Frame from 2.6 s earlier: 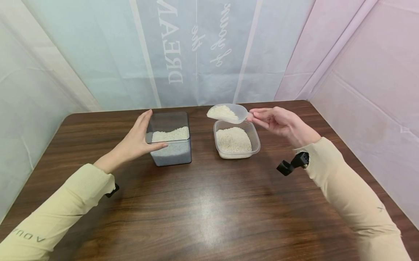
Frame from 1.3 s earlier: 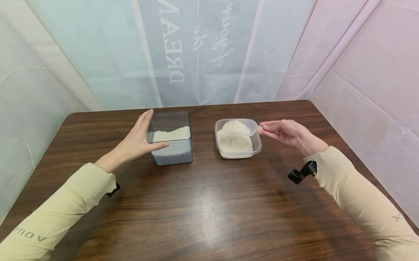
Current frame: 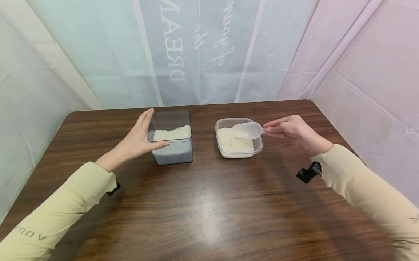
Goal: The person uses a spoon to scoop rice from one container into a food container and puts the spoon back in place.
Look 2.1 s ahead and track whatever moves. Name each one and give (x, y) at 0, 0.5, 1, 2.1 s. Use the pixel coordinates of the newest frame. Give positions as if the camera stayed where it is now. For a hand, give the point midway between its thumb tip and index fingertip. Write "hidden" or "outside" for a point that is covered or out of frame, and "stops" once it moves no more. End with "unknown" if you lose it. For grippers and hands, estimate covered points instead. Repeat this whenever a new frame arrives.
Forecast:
translucent plastic scoop: (249, 130) (252, 127) (252, 124) (223, 114)
right hand: (272, 128) (272, 126) (272, 121) (246, 111)

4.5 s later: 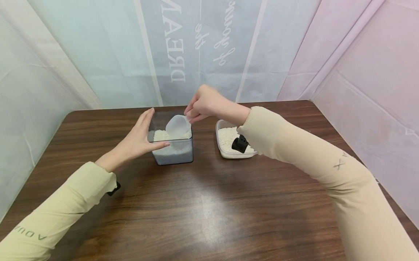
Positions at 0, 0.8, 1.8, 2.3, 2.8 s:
translucent plastic scoop: (179, 125) (177, 133) (171, 138) (167, 133) (168, 133)
right hand: (189, 116) (183, 126) (175, 133) (176, 126) (183, 124)

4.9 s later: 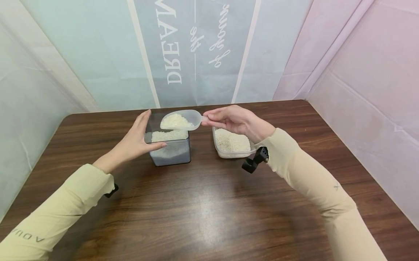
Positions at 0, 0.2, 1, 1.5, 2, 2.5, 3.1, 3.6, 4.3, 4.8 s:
translucent plastic scoop: (183, 120) (190, 119) (213, 119) (223, 120) (233, 124) (238, 130) (241, 138) (246, 140) (256, 139) (260, 137)
right hand: (209, 114) (215, 114) (238, 116) (249, 118) (259, 123) (263, 128) (264, 135) (268, 136) (280, 134) (281, 135)

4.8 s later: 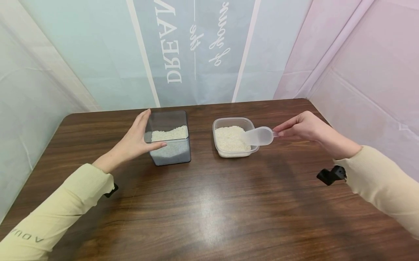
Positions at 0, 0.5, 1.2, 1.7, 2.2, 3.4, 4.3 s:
translucent plastic scoop: (260, 136) (259, 131) (245, 119) (229, 115) (211, 116) (178, 124) (177, 133)
right hand: (282, 134) (281, 130) (270, 117) (253, 112) (234, 112) (194, 120) (193, 124)

